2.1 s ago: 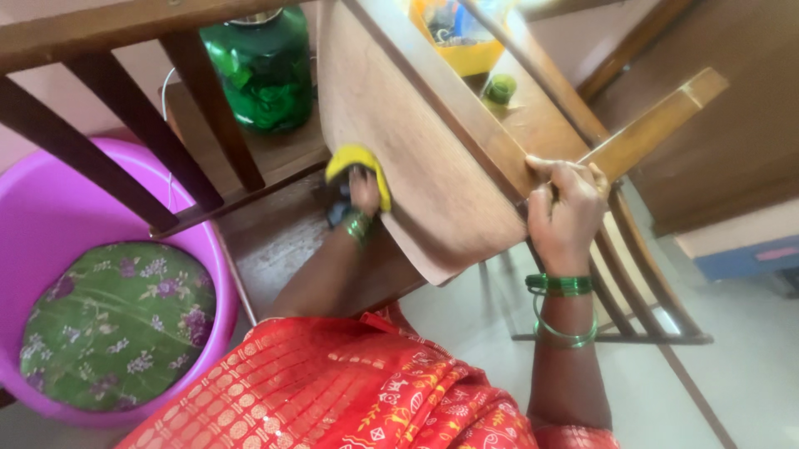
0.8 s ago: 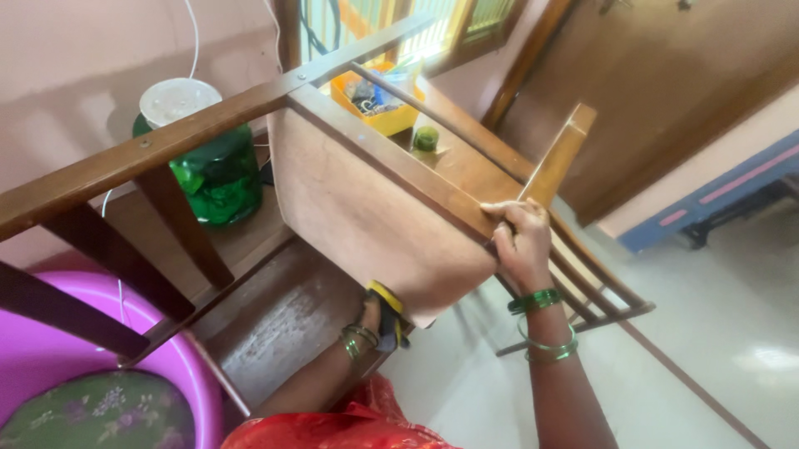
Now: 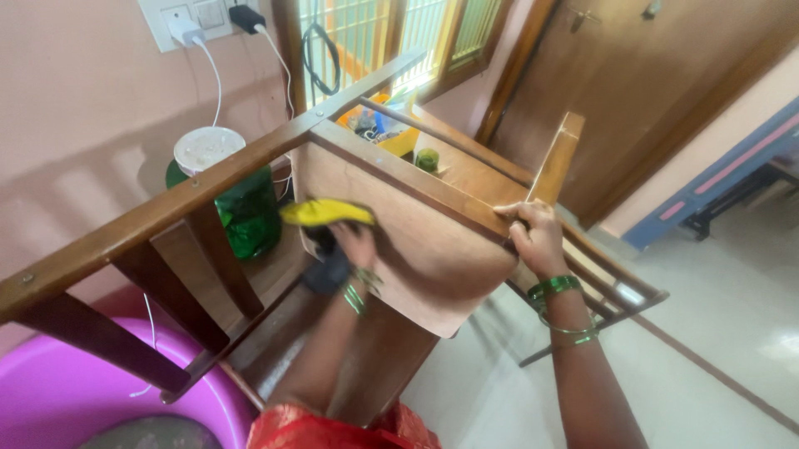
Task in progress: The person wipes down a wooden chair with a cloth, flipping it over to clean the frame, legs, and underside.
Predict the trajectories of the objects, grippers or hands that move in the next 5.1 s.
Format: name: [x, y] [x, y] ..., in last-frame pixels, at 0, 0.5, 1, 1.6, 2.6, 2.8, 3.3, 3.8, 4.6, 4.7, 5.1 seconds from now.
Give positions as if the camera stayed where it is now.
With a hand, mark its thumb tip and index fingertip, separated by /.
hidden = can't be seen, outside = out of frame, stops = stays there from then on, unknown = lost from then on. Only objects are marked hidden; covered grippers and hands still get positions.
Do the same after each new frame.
yellow and grey cloth: [325, 231] [402, 216] [410, 190] [358, 175] [136, 251] [76, 284] [47, 289] [208, 205] [354, 174] [376, 184] [407, 199]
wooden chair with beige seat: [393, 231] [370, 210] [404, 223] [429, 215] [395, 224] [398, 225] [403, 225] [403, 216] [426, 238] [432, 250] [403, 229]
left hand: [362, 215]/[331, 208] [430, 231]/[408, 190] [471, 211]/[458, 191] [374, 171]/[371, 154] [116, 228]/[102, 222] [43, 262]/[40, 259] [30, 277]/[38, 259] [259, 149]/[248, 129] [414, 184]/[419, 174] [438, 199]/[444, 186] [475, 246]/[478, 212]
right hand: [520, 222]/[501, 209] [516, 222]/[498, 208] [507, 217]/[495, 204] [511, 219]/[496, 204] [509, 218]/[494, 204] [510, 215]/[493, 203] [506, 221]/[490, 209] [504, 218]/[489, 205] [511, 224]/[496, 209] [512, 224]/[497, 209] [478, 196]/[467, 162]

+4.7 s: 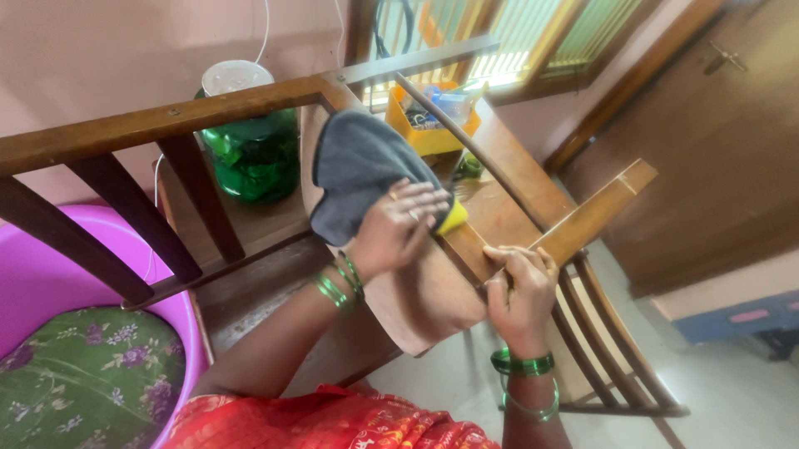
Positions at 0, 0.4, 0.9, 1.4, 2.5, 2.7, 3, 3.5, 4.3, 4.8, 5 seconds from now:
yellow and grey cloth: [368, 175] [395, 202] [443, 269] [528, 240] [583, 213] [589, 206] [600, 209] [600, 207] [540, 255] [512, 262] [552, 227]
wooden chair with beige seat: [399, 268] [377, 233] [378, 205] [399, 196] [388, 195] [392, 209] [398, 202] [387, 207] [374, 210] [375, 202] [385, 186]
left hand: [430, 214]/[444, 203] [450, 282]/[468, 246] [385, 225]/[387, 205] [474, 260]/[474, 223] [491, 311]/[481, 255] [493, 315]/[481, 257] [491, 316]/[482, 262] [488, 315]/[480, 259] [483, 314]/[477, 261] [480, 314]/[477, 257] [480, 304]/[479, 252]
right hand: [501, 274]/[490, 251] [468, 229]/[468, 186] [495, 320]/[481, 282] [519, 279]/[532, 244] [599, 163]/[610, 160] [611, 163]/[624, 168] [630, 164]/[640, 172] [629, 157]/[635, 175] [539, 241]/[563, 220] [519, 250]/[533, 221] [565, 217]/[582, 196]

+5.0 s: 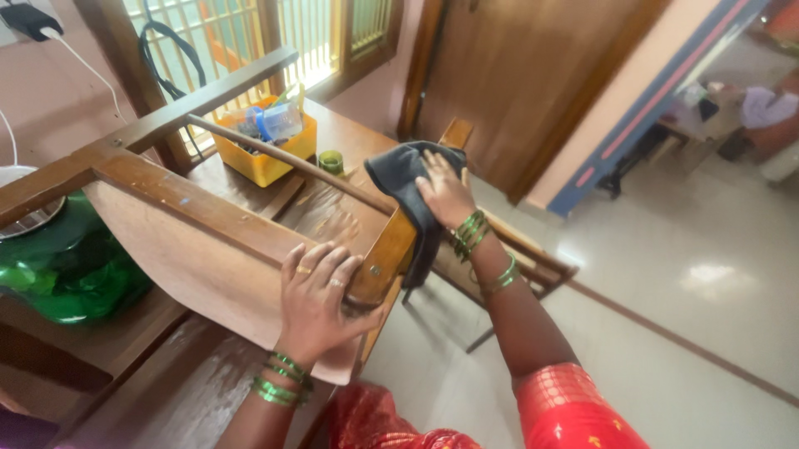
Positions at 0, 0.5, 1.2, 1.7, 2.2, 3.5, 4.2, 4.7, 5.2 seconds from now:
yellow and grey cloth: [412, 193] [435, 162] [450, 154] [415, 247] [498, 187] [352, 198] [298, 180] [391, 217] [353, 209]
wooden chair with beige seat: [225, 249] [235, 234] [263, 234] [272, 238] [260, 243] [252, 253] [244, 260] [258, 257] [250, 257]
left hand: [382, 303]/[355, 258] [374, 294]/[346, 251] [382, 294]/[354, 254] [389, 296]/[363, 249] [399, 292]/[371, 246] [327, 255]/[336, 242] [322, 262]/[328, 243] stops
right hand: [416, 180]/[421, 155] [425, 114]/[427, 124] [437, 112]/[435, 123] [423, 198]/[409, 197] [527, 175]/[510, 150] [293, 174]/[294, 149] [252, 154]/[259, 134] [376, 214]/[389, 188] [311, 191]/[326, 168]

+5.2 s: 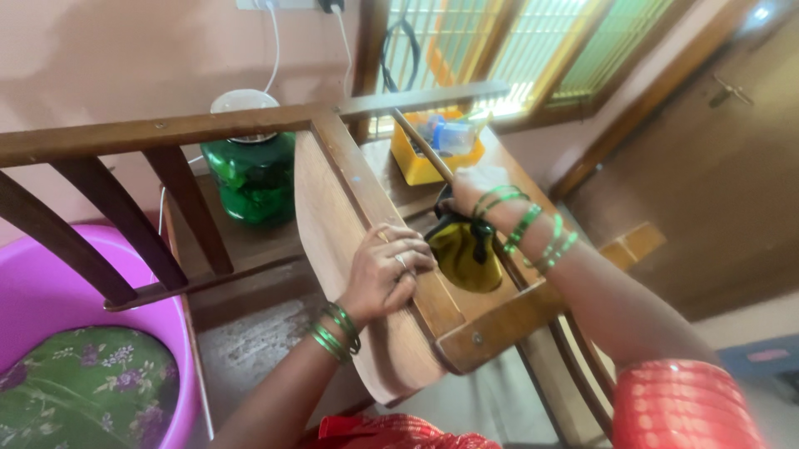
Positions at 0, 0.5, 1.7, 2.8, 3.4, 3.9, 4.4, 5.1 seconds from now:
yellow and grey cloth: [466, 247] [423, 189] [544, 307] [439, 394] [494, 324] [465, 329] [498, 310] [508, 347]
wooden chair with beige seat: [356, 237] [351, 228] [384, 245] [417, 263] [445, 271] [448, 271] [462, 266] [462, 263]
left hand: [408, 272]/[427, 263] [411, 273]/[426, 262] [396, 253]/[385, 219] [445, 288]/[453, 269] [446, 296]/[448, 272] [438, 297]/[440, 272] [456, 296]/[445, 270] [454, 294]/[445, 270]
right hand: [439, 210]/[464, 197] [408, 129]/[412, 121] [610, 340]/[602, 310] [414, 372]/[415, 349] [516, 322]/[513, 303] [478, 343]/[474, 320] [514, 298]/[515, 280] [529, 338]/[532, 339]

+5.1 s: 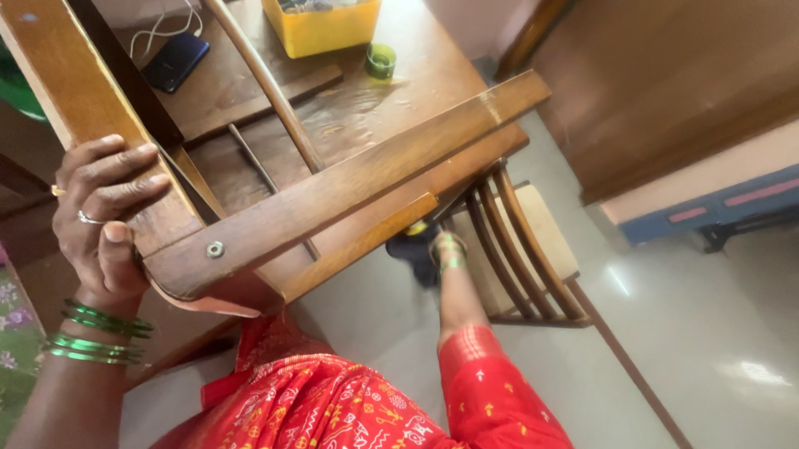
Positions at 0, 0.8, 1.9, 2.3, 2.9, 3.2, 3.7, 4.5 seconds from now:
yellow and grey cloth: [416, 247] [434, 185] [436, 229] [425, 244] [421, 245] [421, 244] [431, 263] [426, 239]
left hand: [113, 223]/[165, 181] [117, 217]/[166, 177] [92, 239]/[149, 193] [105, 236]/[156, 193] [96, 235]/[147, 191] [89, 231]/[142, 188] [86, 228]/[144, 185] [85, 231]/[137, 191]
right hand: [437, 236]/[440, 237] [422, 211]/[428, 177] [448, 227]/[445, 208] [427, 236]/[430, 211] [426, 235]/[433, 192] [420, 232]/[423, 209] [426, 234]/[439, 231] [434, 223]/[429, 215]

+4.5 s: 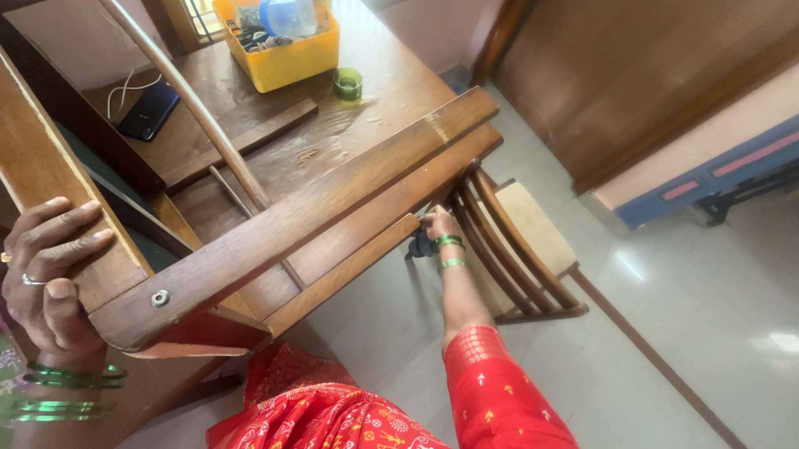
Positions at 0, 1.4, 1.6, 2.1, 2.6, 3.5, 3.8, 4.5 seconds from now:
yellow and grey cloth: [421, 242] [413, 244] [413, 246] [410, 248] [410, 247] [430, 207] [408, 238] [410, 245]
right hand: [427, 225]/[420, 217] [410, 215]/[413, 213] [409, 218]/[412, 214] [409, 227]/[414, 218] [409, 228]/[412, 215] [425, 198]/[427, 191] [405, 206]/[408, 201] [419, 212]/[418, 214]

